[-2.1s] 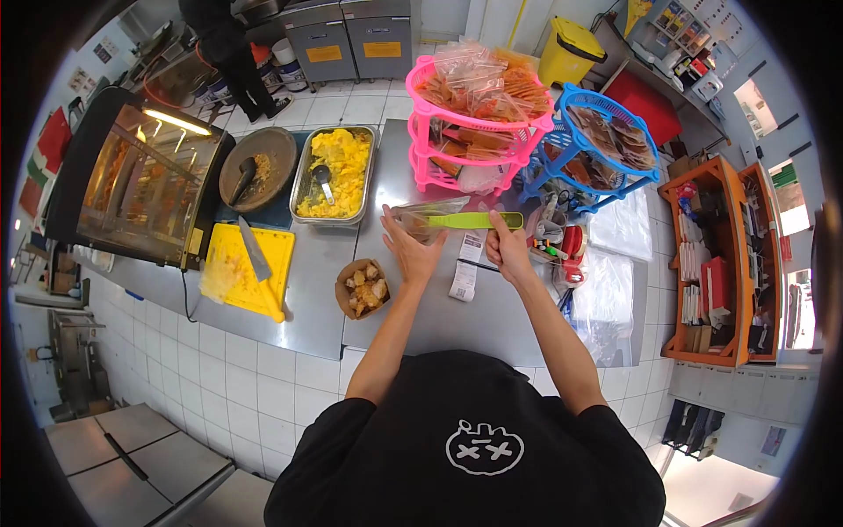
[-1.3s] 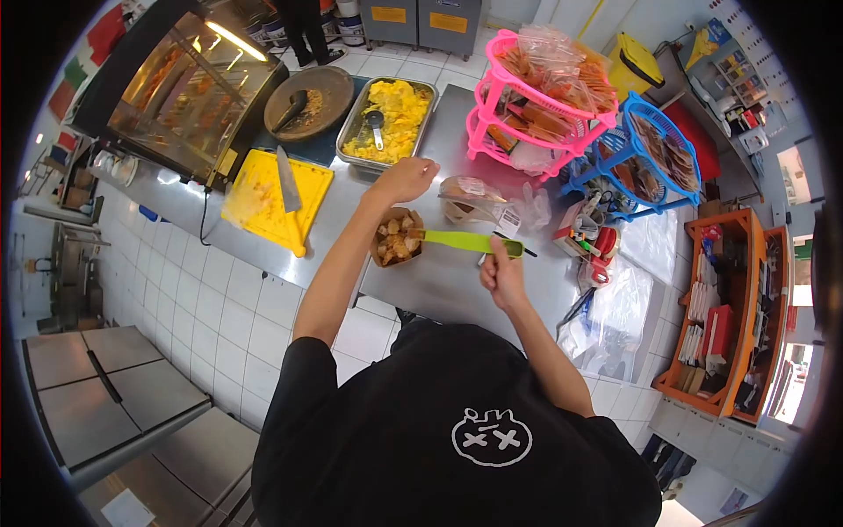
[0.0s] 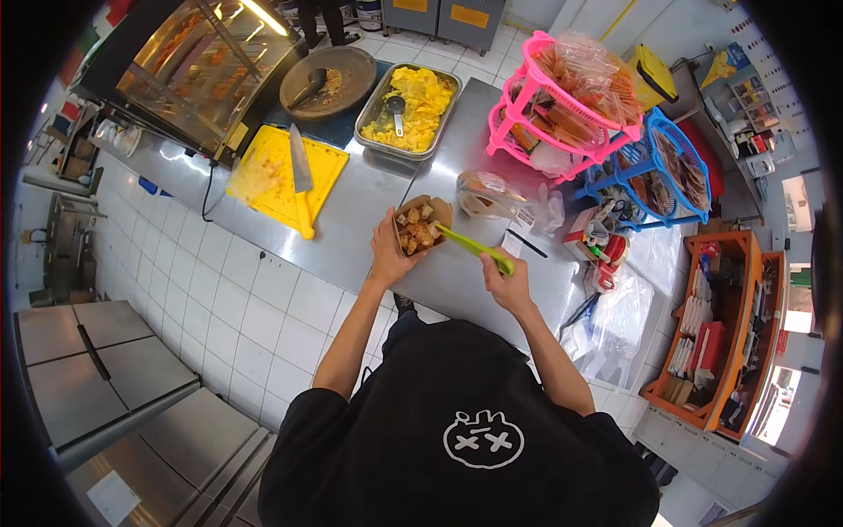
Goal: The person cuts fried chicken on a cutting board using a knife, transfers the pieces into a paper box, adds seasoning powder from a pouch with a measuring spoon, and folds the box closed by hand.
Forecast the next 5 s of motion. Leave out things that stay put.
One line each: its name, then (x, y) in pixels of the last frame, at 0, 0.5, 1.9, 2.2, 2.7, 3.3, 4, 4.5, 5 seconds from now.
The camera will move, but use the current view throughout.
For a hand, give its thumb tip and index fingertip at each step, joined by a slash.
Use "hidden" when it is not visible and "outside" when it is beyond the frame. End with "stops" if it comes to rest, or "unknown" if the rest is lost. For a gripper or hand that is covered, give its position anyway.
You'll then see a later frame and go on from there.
green measuring spoon: (472, 246) (477, 247) (530, 226) (501, 210) (495, 205) (511, 193) (543, 193) (550, 194) (562, 207)
clear seasoning pouch: (493, 198) (493, 198) (496, 194) (492, 190) (488, 183) (495, 185) (505, 181) (517, 173) (520, 171)
left hand: (425, 255)/(391, 207) (415, 254)/(385, 210) (511, 220)/(468, 185) (500, 213)/(470, 185) (484, 191)/(471, 174) (506, 209)/(474, 174) (501, 212)/(476, 174) (518, 203)/(491, 159) (529, 205)/(500, 154)
right hand: (482, 255)/(484, 260) (495, 256)/(487, 265) (529, 234)/(529, 232) (498, 217)/(503, 215) (493, 211)/(498, 206) (509, 190)/(508, 190) (561, 189)/(563, 208) (574, 199)/(570, 215) (588, 215)/(582, 230)

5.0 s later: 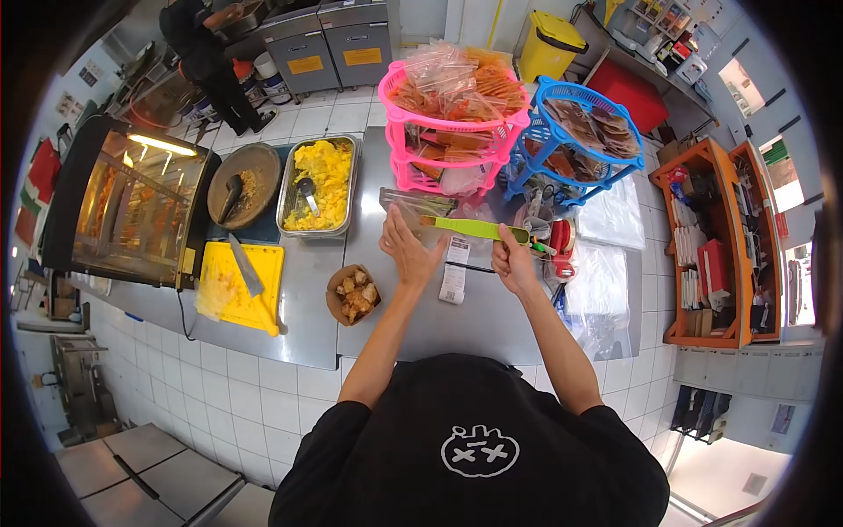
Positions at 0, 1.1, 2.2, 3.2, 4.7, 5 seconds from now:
green measuring spoon: (474, 229) (388, 282) (381, 293) (420, 259) (476, 236) (450, 252)
clear seasoning pouch: (421, 212) (411, 231) (419, 227) (408, 237) (415, 222) (411, 235)
left hand: (446, 239)/(393, 206) (440, 253)/(394, 230) (446, 241)/(387, 217) (426, 257)/(385, 239) (444, 243)/(396, 217) (442, 254)/(395, 227)
right hand: (503, 226)/(503, 242) (411, 271)/(417, 282) (392, 304)/(392, 300) (417, 264)/(420, 259) (511, 236)/(509, 255) (462, 257)/(464, 265)

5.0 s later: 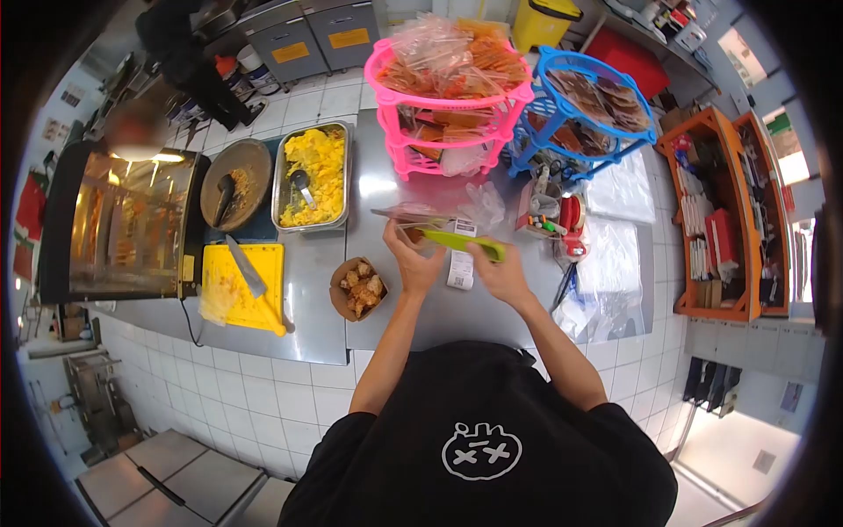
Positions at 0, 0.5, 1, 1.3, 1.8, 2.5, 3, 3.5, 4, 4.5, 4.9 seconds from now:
green measuring spoon: (456, 241) (419, 238) (434, 214) (443, 212) (461, 215) (484, 221) (416, 264) (373, 282) (374, 314) (452, 241) (459, 233)
clear seasoning pouch: (414, 224) (407, 221) (414, 219) (431, 203) (440, 196) (428, 199) (422, 217) (412, 213) stops
left hand: (448, 242)/(396, 217) (434, 250)/(395, 233) (442, 248)/(410, 224) (441, 245)/(403, 218) (443, 239)/(400, 211) (457, 224)/(398, 191) (458, 225)/(402, 204) (452, 232)/(400, 209) (452, 230)/(403, 204) (450, 232)/(388, 201) (448, 233)/(388, 199)
right hand: (470, 245)/(472, 254) (413, 247)/(419, 241) (424, 218)/(429, 223) (450, 203)/(458, 218) (480, 208)/(487, 228) (516, 218)/(516, 236) (464, 246)/(467, 266) (396, 276)/(406, 279) (401, 319)/(398, 312) (485, 248)/(483, 267) (475, 243)/(472, 242)

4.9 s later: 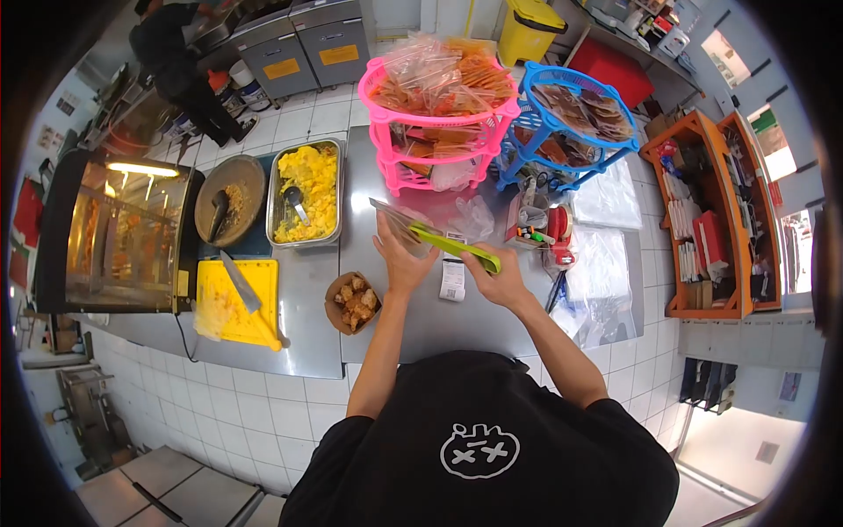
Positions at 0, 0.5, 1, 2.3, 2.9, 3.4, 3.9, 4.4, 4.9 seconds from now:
green measuring spoon: (452, 245) (429, 223) (452, 202) (495, 184) stops
clear seasoning pouch: (400, 227) (409, 220) (443, 203) (453, 207) stops
brown paper box of chicken: (352, 303) (352, 303) (352, 303) (374, 308) (389, 303) (386, 310) (390, 309) (397, 316) (401, 315)
left hand: (440, 246)/(381, 214) (442, 233)/(382, 213) (450, 233)/(412, 216) (354, 311)/(361, 319) (351, 303)/(359, 294) (363, 318)/(380, 304) (382, 300)/(379, 284) (384, 310)/(373, 296) (398, 304)/(386, 309)
right hand: (466, 254)/(464, 253) (431, 238)/(439, 204) (460, 210)/(476, 178) (391, 298)/(395, 298) (413, 337)/(421, 301) (401, 319)/(405, 302) (402, 327)/(414, 316) (405, 338)/(409, 314) (411, 336)/(411, 315)

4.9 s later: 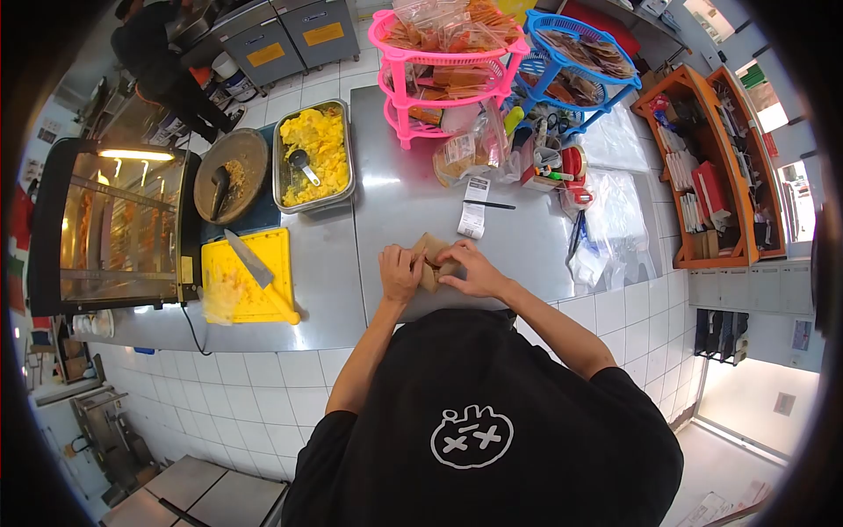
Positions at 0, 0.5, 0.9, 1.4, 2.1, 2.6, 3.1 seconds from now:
left hand: (425, 252)/(413, 257) (421, 273)/(422, 264) (428, 271)/(432, 264) (429, 265)/(432, 262) (429, 262)/(426, 264) (427, 250)/(430, 247) (431, 258)/(431, 255)
right hand: (443, 284)/(440, 262) (436, 272)/(444, 266) (433, 271)/(443, 267) (434, 271)/(442, 267) (443, 257)/(446, 258) (444, 267)/(446, 263) (437, 267)/(439, 262)

